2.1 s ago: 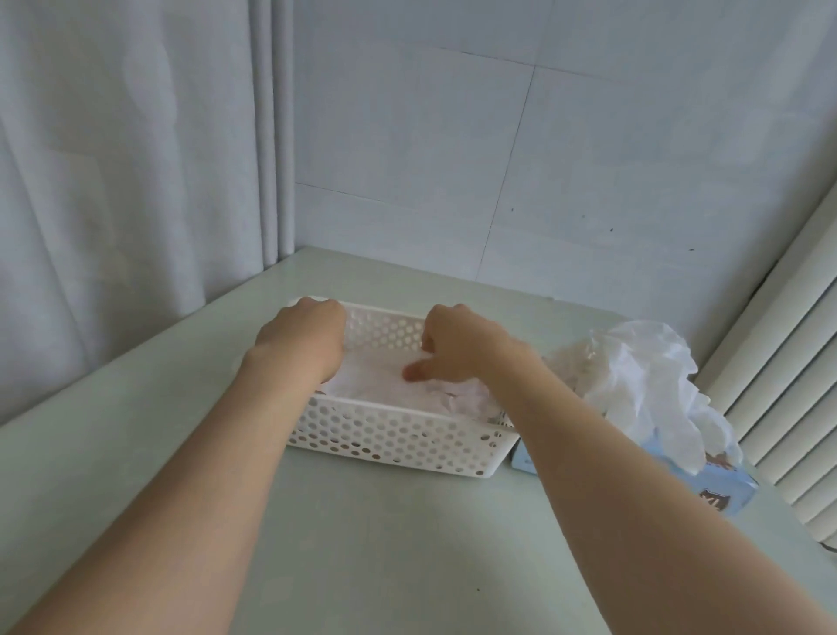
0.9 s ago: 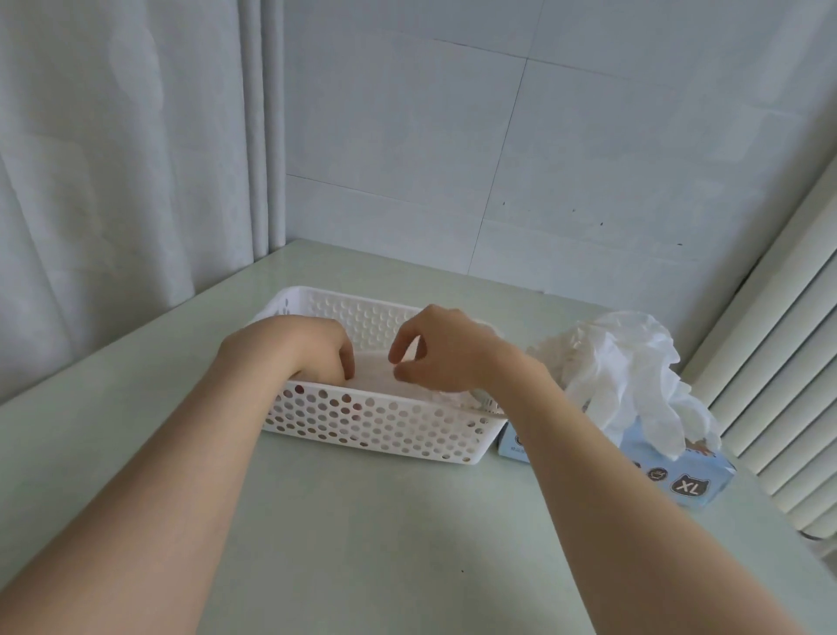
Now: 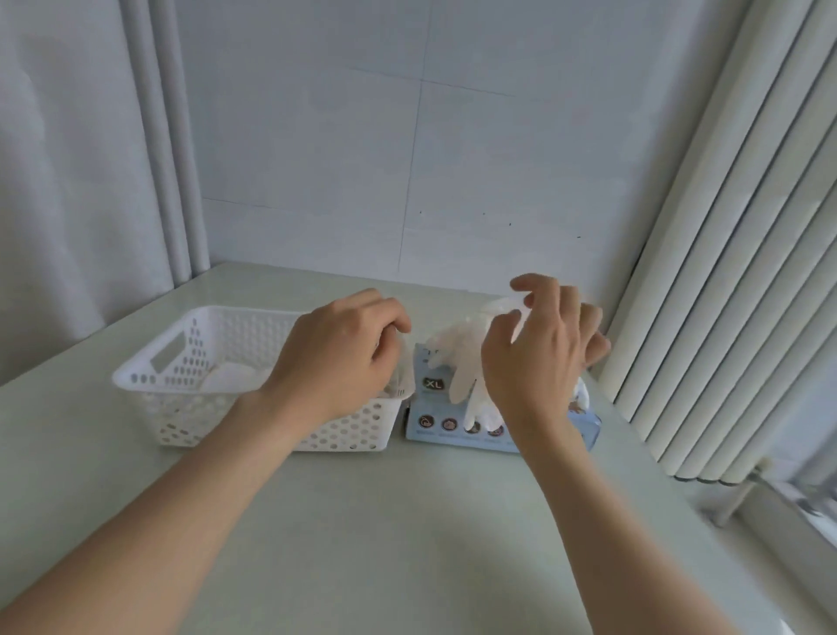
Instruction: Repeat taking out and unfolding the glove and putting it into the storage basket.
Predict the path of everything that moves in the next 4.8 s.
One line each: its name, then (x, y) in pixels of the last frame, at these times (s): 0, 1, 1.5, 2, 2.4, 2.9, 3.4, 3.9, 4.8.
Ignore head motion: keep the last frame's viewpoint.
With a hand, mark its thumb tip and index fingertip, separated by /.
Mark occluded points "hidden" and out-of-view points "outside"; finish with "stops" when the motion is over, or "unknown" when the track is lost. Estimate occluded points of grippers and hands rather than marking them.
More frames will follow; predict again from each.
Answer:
white disposable glove: (471, 347) (492, 324) (395, 410) (412, 373) (395, 381) (388, 393) (381, 371) (321, 340) (286, 374)
left hand: (389, 325)/(407, 329) (487, 274)/(481, 288) (417, 298)/(430, 314) (375, 285)/(376, 324) (365, 280)/(360, 305) (360, 283)/(358, 300) (338, 265)/(338, 284) (269, 280)/(254, 297) (275, 355)/(271, 354)
right hand: (518, 321)/(518, 286) (527, 309)/(518, 293) (430, 336)/(438, 301) (449, 325)/(433, 336) (447, 328)/(425, 345) (441, 357)/(431, 355) (418, 325)/(407, 336) (341, 301)/(349, 316) (348, 376)/(350, 356)

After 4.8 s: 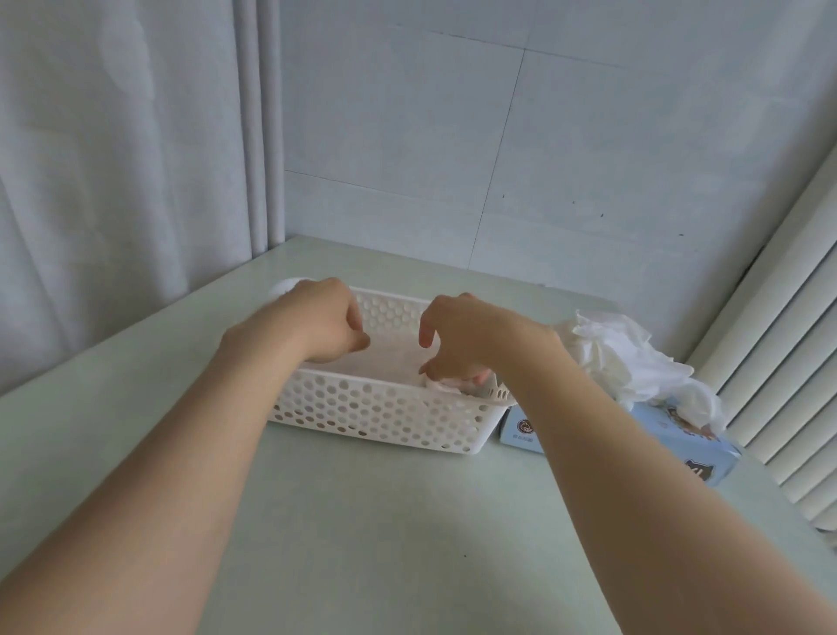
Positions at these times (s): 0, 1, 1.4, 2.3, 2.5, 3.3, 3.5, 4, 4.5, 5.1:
white disposable glove: (392, 360) (386, 370) (426, 363) (426, 363) (426, 363) (426, 363) (426, 363) (426, 363) (426, 363) hidden
white disposable glove: (621, 351) (621, 351) (621, 351) (609, 344) (642, 340) (557, 295) (568, 297) (561, 308) (558, 280) (420, 329)
left hand: (366, 336)/(360, 335) (344, 387)/(382, 352) (399, 287)/(409, 297) (565, 304)/(581, 303) (623, 313)/(615, 302) (534, 195)/(519, 236) (511, 195)/(508, 228) (482, 200)/(498, 228) (486, 190)/(486, 223) (372, 258)/(357, 265)
right hand: (438, 366)/(439, 345) (417, 380)/(404, 374) (453, 309)/(430, 314) (662, 328)/(635, 337) (708, 308)/(675, 307) (558, 231)/(568, 201) (578, 271)/(574, 289) (558, 272)/(573, 286) (588, 239)/(591, 263) (451, 280)/(460, 294)

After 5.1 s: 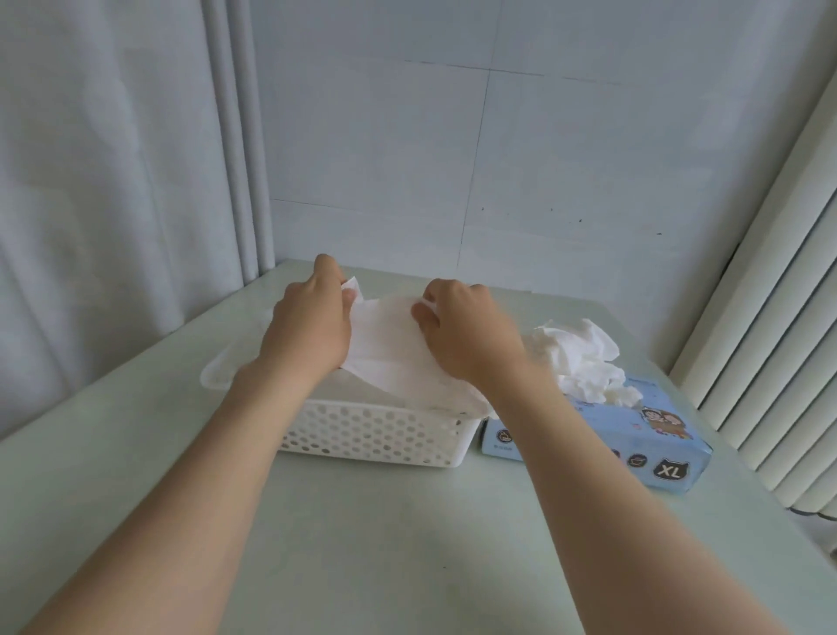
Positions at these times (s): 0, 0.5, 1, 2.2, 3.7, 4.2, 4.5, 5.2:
white disposable glove: (390, 351) (352, 378) (366, 388) (391, 414) (391, 414) (391, 414) (391, 414) hidden
white disposable glove: (575, 354) (575, 354) (575, 354) (554, 353) (517, 373) (484, 426) (488, 419) (496, 396)
left hand: (344, 284)/(331, 291) (269, 351)/(282, 315) (365, 381)/(367, 371) (479, 390)/(473, 407) (479, 334)/(459, 366) (482, 325)/(443, 372) (497, 323)/(437, 359) (455, 273)/(430, 320)
right hand: (423, 299)/(434, 311) (397, 334)/(404, 325) (379, 403)/(383, 378) (599, 334)/(579, 336) (548, 381)/(529, 336) (501, 378)/(494, 342) (521, 368)/(503, 367) (507, 372)/(510, 383)

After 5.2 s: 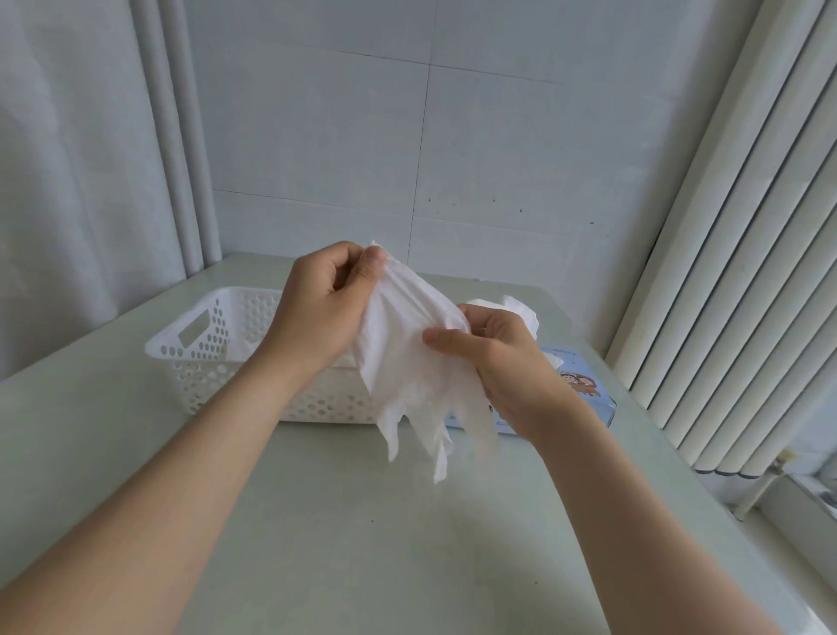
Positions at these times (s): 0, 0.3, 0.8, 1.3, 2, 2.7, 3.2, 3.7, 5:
white disposable glove: (412, 356) (392, 338) (322, 311) (294, 347) (298, 350) (284, 350) stops
white disposable glove: hidden hidden hidden (489, 329) (489, 329) (475, 331) (465, 333) (494, 327) (419, 352)
left hand: (377, 247)/(358, 293) (350, 240)/(353, 271) (270, 255)/(266, 269) (259, 314)/(232, 316) (252, 340)/(267, 354) (387, 300)/(388, 314) (418, 366)/(435, 347) (427, 373)/(455, 328) (392, 304)/(425, 278)
right hand: (429, 339)/(432, 348) (439, 331)/(432, 324) (359, 291)/(356, 286) (338, 343)/(360, 321) (330, 371)/(334, 360) (461, 292)/(458, 277) (495, 345)/(484, 339) (516, 327)/(514, 323) (444, 334)/(436, 346)

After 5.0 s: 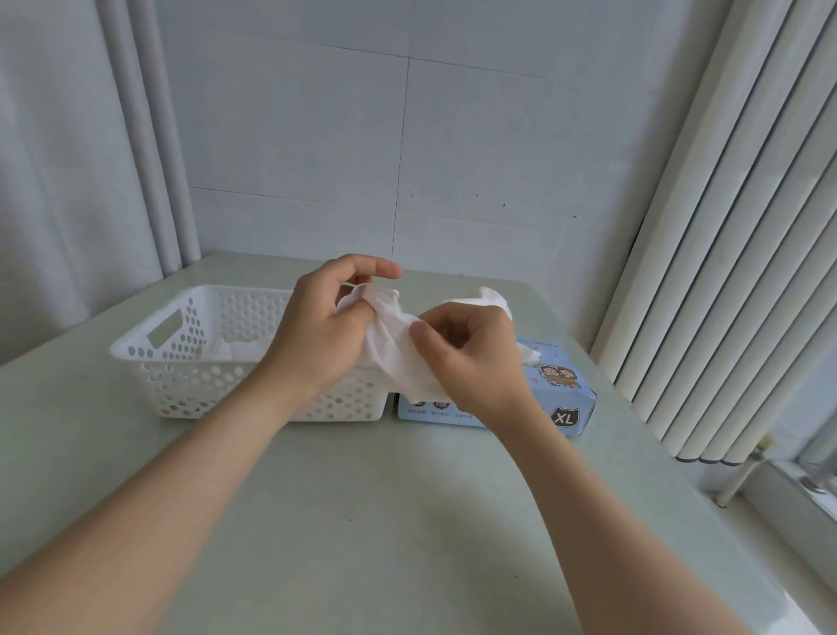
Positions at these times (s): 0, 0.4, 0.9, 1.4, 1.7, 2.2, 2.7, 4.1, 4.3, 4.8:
white disposable glove: (396, 347) (412, 390) (398, 374) (383, 371) (370, 332) (304, 292) (254, 327) (255, 336) (266, 341) (266, 341)
left hand: (369, 299)/(401, 271) (384, 301)/(386, 327) (364, 276)/(367, 287) (348, 256)/(350, 265) (327, 238)/(323, 245) (274, 223)/(268, 232) (220, 289)/(216, 289) (262, 356)/(284, 323) (267, 300)/(299, 311) (403, 331)/(399, 334)
right hand: (423, 328)/(414, 341) (429, 302)/(472, 344) (415, 318)/(418, 340) (412, 369)/(406, 367) (430, 324)/(441, 341) (401, 262)/(394, 265) (314, 312)/(317, 305) (339, 364)/(311, 356) (335, 312)/(315, 309) (491, 325)/(492, 274)

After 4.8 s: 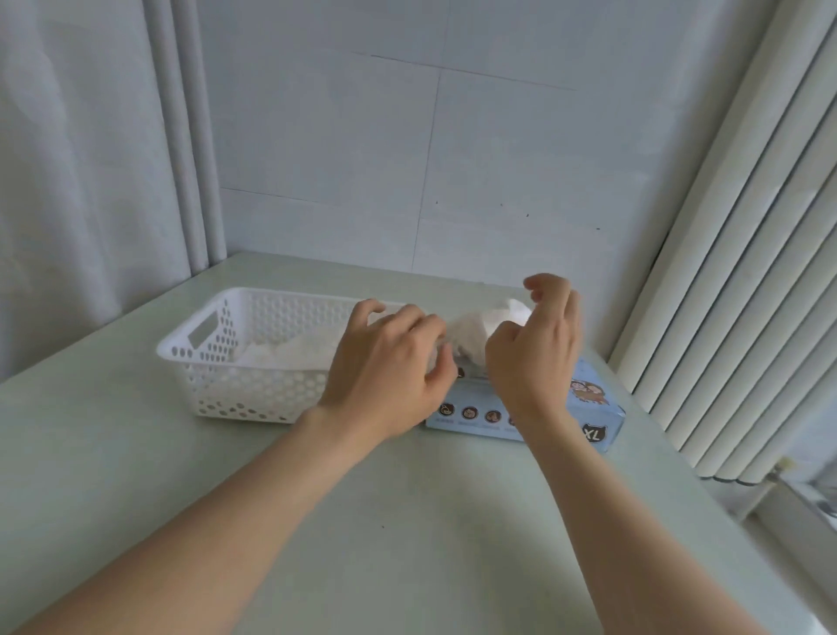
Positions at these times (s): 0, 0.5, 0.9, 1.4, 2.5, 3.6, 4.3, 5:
white disposable glove: (484, 327) (488, 337) (513, 322) (488, 321) (450, 373) (424, 352) (315, 338) (319, 352)
left hand: (438, 342)/(432, 345) (449, 376)/(461, 324) (445, 376)/(459, 330) (443, 315)/(454, 337) (419, 321)/(434, 328) (362, 244)/(353, 291) (277, 273)/(258, 292) (289, 323)/(311, 340)
right hand: (523, 339)/(526, 289) (488, 335)/(496, 338) (549, 301)/(536, 293) (517, 292)/(513, 295) (477, 307)/(471, 328) (449, 304)/(439, 308) (335, 320)/(351, 320) (344, 372)/(351, 356)

